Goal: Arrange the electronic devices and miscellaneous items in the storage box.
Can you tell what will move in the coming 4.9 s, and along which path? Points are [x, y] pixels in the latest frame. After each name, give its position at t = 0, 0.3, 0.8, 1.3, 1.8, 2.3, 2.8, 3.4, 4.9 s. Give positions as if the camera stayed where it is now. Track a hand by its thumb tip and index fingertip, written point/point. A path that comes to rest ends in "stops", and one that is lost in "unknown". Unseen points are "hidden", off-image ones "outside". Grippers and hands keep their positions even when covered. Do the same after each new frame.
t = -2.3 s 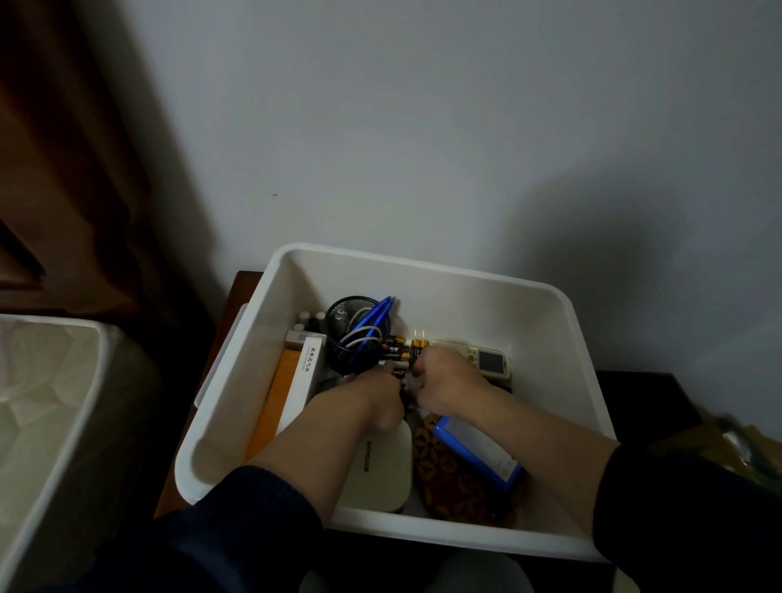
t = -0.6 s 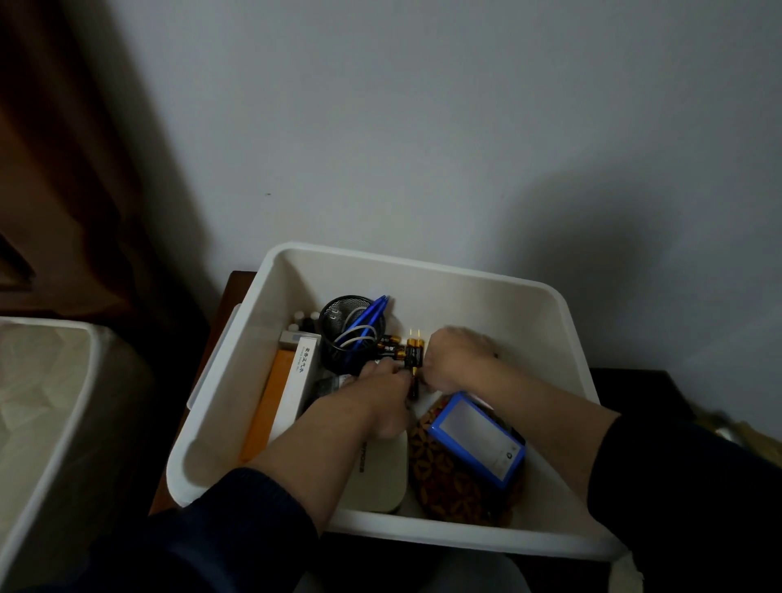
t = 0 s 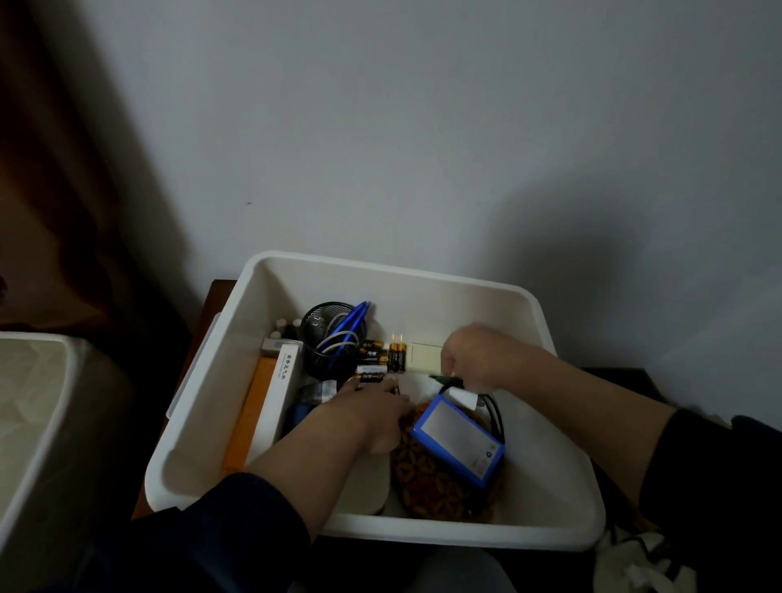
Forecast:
blue battery pack with cable: [458, 439] [458, 439] [458, 439] [458, 439] [459, 454] [460, 460] [458, 467] [461, 483] [461, 483]
small white charger: [462, 397] [462, 397] [455, 391] [458, 399] [465, 343] [453, 347] [454, 348] [457, 342] [446, 437]
left hand: [393, 422]/[414, 400] [394, 420]/[410, 406] [394, 419]/[413, 401] [402, 435]/[420, 393] [429, 470]/[435, 400] [427, 465]/[467, 412] [449, 495]/[450, 438] [428, 426]/[453, 434] [410, 427]/[417, 398]
right hand: [468, 376]/[445, 367] [470, 401]/[436, 393] [467, 409]/[438, 390] [432, 388]/[445, 395] [458, 360]/[453, 350] [446, 349]/[440, 335] [448, 348]/[440, 334] [444, 353]/[450, 324] [470, 386]/[458, 374]

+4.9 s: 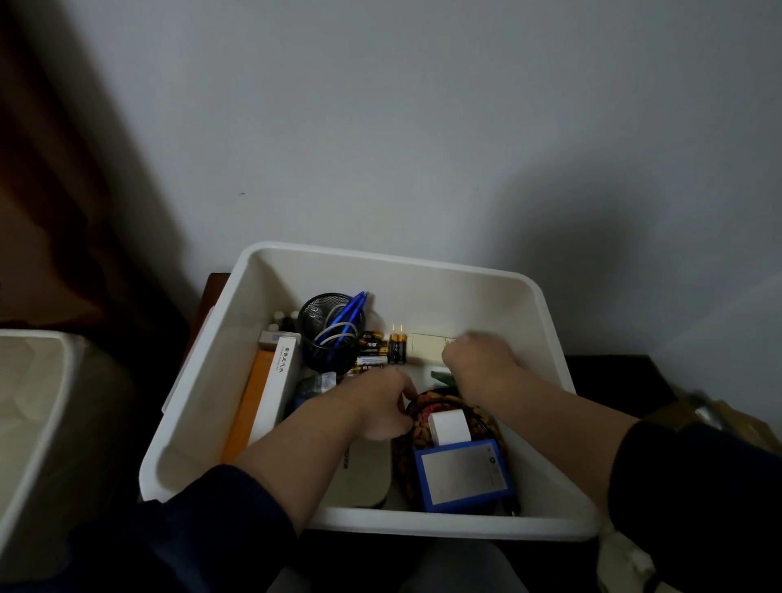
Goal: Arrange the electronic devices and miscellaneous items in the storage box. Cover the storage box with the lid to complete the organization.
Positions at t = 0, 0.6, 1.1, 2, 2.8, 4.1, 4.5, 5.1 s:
left hand: [411, 419]/[418, 389] [405, 417]/[417, 395] [308, 301]/[294, 246] [248, 329]/[208, 276] [257, 325]/[206, 269] [253, 337]/[199, 298] outside unknown
right hand: [471, 376]/[459, 364] [438, 371]/[438, 353] [396, 367]/[413, 377] [390, 374]/[404, 377] [392, 350]/[409, 363] [469, 282]/[467, 291] [285, 323]/[296, 292] unknown

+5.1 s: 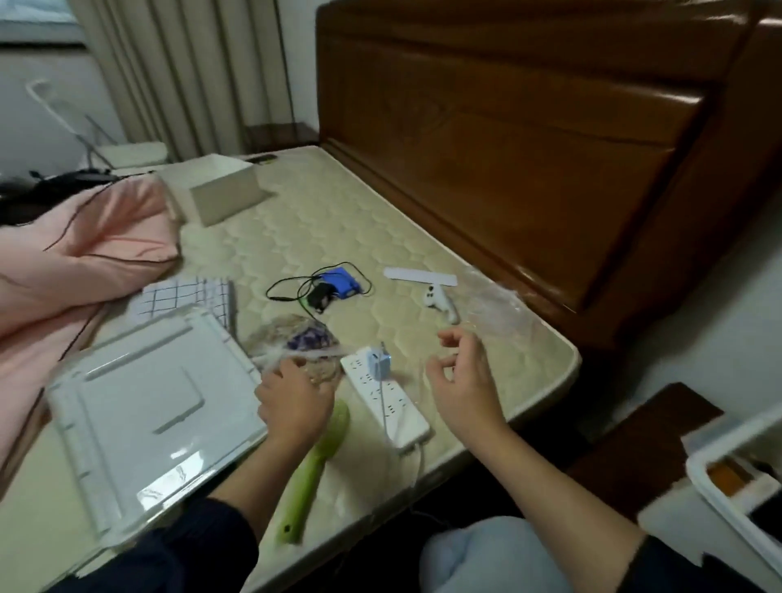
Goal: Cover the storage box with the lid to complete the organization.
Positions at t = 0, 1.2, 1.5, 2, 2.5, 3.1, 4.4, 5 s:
white lid with grey handle: [159, 413] [155, 318] [221, 186] [740, 303] outside outside outside outside
white plastic storage box: [727, 507] [727, 507] [727, 507] [727, 507] [727, 507] [727, 507] [727, 507] outside
left hand: [326, 383]/[290, 371] [167, 365]/[174, 313] [227, 202]/[223, 189] [597, 259]/[610, 252] outside [769, 444]/[727, 422] [753, 449]/[705, 424] [752, 447]/[726, 421]
right hand: [431, 356]/[439, 337] [279, 329]/[287, 330] [396, 254]/[409, 261] outside outside outside outside outside

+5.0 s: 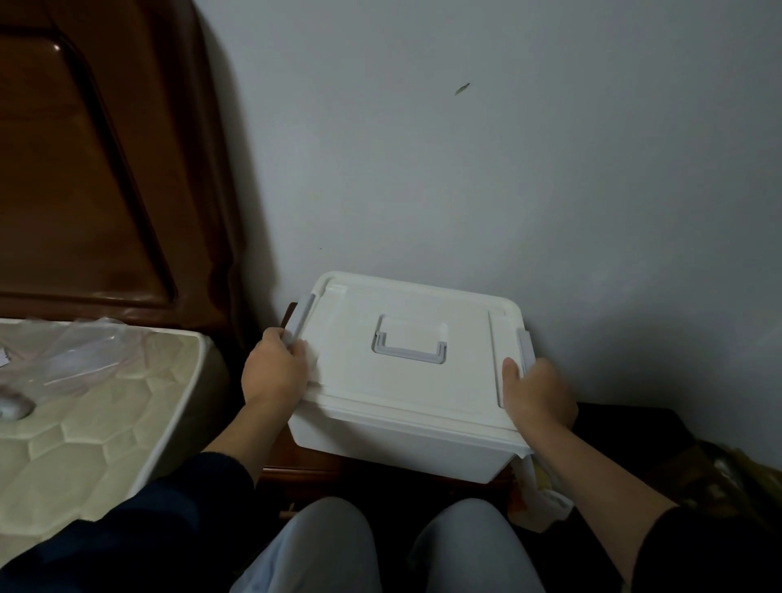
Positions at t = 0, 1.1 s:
white lid with grey handle: [409, 351] [391, 331]
white plastic storage box: [406, 418] [391, 391]
right hand: [513, 359]/[529, 380] [489, 329]/[505, 341]

